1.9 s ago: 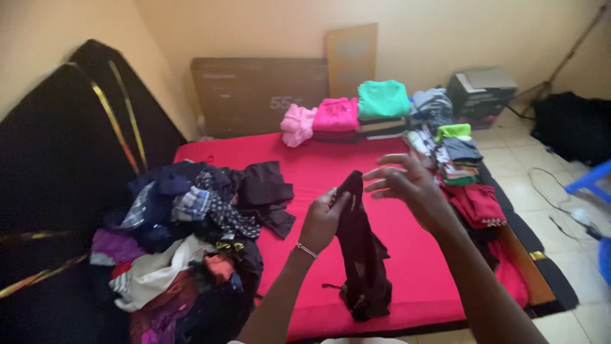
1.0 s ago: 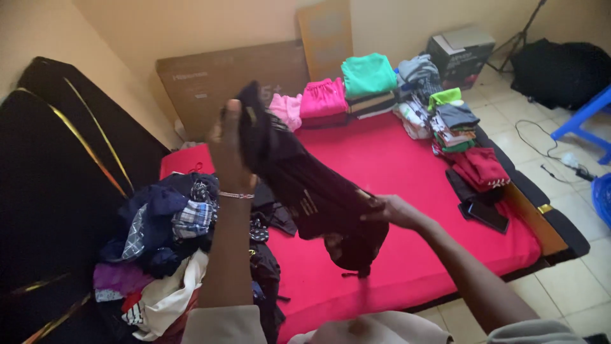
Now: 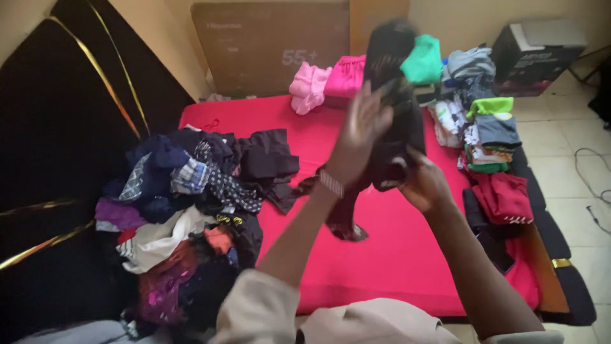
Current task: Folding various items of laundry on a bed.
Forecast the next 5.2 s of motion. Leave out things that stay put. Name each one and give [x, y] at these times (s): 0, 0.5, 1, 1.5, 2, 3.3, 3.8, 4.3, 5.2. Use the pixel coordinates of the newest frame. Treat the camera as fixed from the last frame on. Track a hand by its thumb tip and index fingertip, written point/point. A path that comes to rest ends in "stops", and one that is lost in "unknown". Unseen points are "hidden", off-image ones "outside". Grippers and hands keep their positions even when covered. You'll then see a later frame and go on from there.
black shirt with gold print: [387, 134] [416, 206] [420, 177] [412, 209] [474, 181] [407, 133] [353, 200] [358, 207] [336, 202]
left hand: [383, 116]/[368, 86] [383, 153]/[384, 139] [409, 150]/[416, 144] [397, 177]/[395, 167] [378, 175]/[375, 167] [307, 121]/[314, 117] [252, 246]/[258, 239] [274, 278]/[276, 281] [276, 225]/[278, 222]
right hand: [410, 151]/[394, 150] [434, 119]/[419, 119] [443, 145]/[438, 146] [446, 141]/[429, 126] [498, 144]/[496, 136] [504, 100]/[508, 102] [420, 266]/[422, 259] [366, 283]/[371, 281] [282, 253]/[292, 253]

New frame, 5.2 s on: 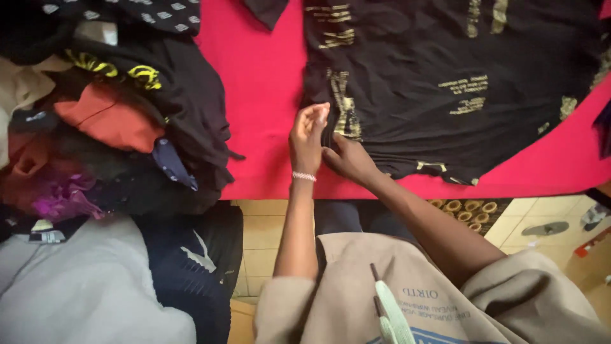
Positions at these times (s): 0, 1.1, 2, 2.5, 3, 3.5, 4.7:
black shirt with gold print: [449, 81] [454, 70] [514, 76] [452, 73] [452, 73] [447, 70] [480, 73]
left hand: [321, 114]/[319, 104] [547, 146]/[539, 148] [582, 128]/[570, 119] [435, 85]/[437, 88] [290, 102]/[288, 99] [327, 34]/[311, 35] [474, 46]/[469, 47]
right hand: [323, 150]/[336, 148] outside [602, 97]/outside [482, 130]/[479, 122] [325, 157]/[328, 144] [313, 139]/[329, 138] [555, 126]/[543, 125]

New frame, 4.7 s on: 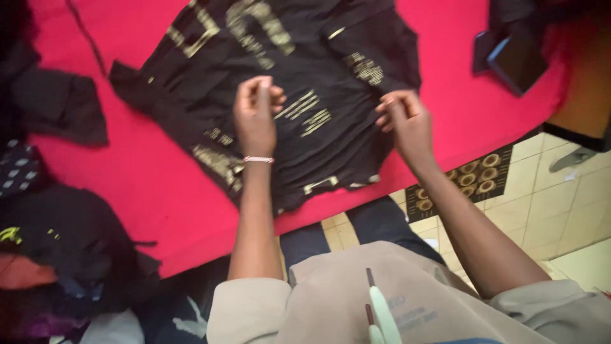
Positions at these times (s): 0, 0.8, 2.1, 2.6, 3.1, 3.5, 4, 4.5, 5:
black shirt with gold print: [291, 96] [272, 78] [272, 139] [306, 161] [303, 172] [299, 167] [280, 177] [276, 183] [277, 193]
left hand: [265, 81]/[269, 80] outside [176, 154]/[161, 146] [265, 246]/[271, 230] [251, 201]/[247, 193] [246, 202]/[227, 198] [265, 200]/[260, 186] [251, 191]/[260, 183] [254, 202]/[260, 193]
right hand: [392, 99]/[386, 100] [346, 131]/[343, 99] [358, 60]/[347, 55] [414, 169]/[411, 167] [356, 146]/[363, 127] [353, 164]/[356, 140] [261, 217]/[259, 174] [304, 161]/[302, 154] [306, 194]/[308, 181]

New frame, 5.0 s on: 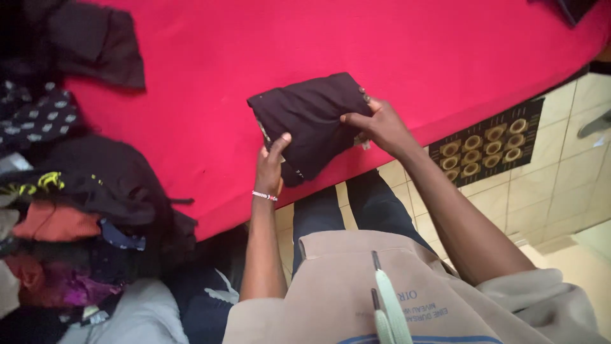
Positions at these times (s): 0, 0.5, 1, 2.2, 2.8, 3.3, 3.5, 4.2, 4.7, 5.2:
black shirt with gold print: [310, 124] outside [514, 134] hidden hidden hidden hidden hidden hidden hidden
left hand: [285, 135]/[290, 128] [350, 170]/[331, 159] [329, 152]/[309, 158] outside outside outside outside outside outside outside
right hand: [345, 120]/[345, 110] [401, 135]/[396, 127] [398, 131]/[397, 123] [610, 132]/[606, 108] outside outside outside outside unknown

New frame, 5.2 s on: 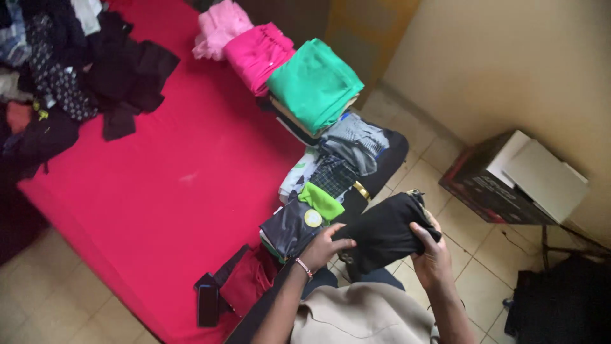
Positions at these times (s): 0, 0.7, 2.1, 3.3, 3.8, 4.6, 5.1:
black shirt with gold print: [387, 234] [276, 92] [298, 57] [398, 57] [398, 57] [398, 57] [291, 86]
left hand: [353, 246]/[350, 234] [289, 197]/[288, 194] [335, 129]/[300, 115] [327, 211]/[308, 216] [310, 237]/[302, 241] [288, 192]/[279, 193] [308, 155]/[294, 149]
right hand: [416, 226]/[417, 207] [333, 170]/[328, 163] [336, 143]/[339, 146] [348, 158]/[340, 154] [313, 170]/[307, 166] [331, 132]/[331, 124] [306, 138]/[300, 104]

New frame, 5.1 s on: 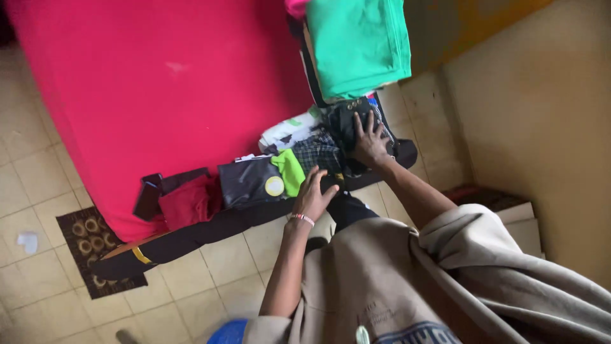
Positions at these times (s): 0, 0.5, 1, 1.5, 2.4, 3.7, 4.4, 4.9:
black shirt with gold print: [359, 132] [369, 127] [357, 132] [381, 153] hidden hidden hidden hidden
left hand: [336, 188]/[323, 171] [333, 183]/[317, 157] [325, 178]/[312, 163] [303, 247]/[288, 236] outside outside outside outside
right hand: [342, 158]/[356, 116] [348, 145]/[369, 112] [339, 143]/[363, 106] [355, 176]/[360, 150] outside outside outside outside

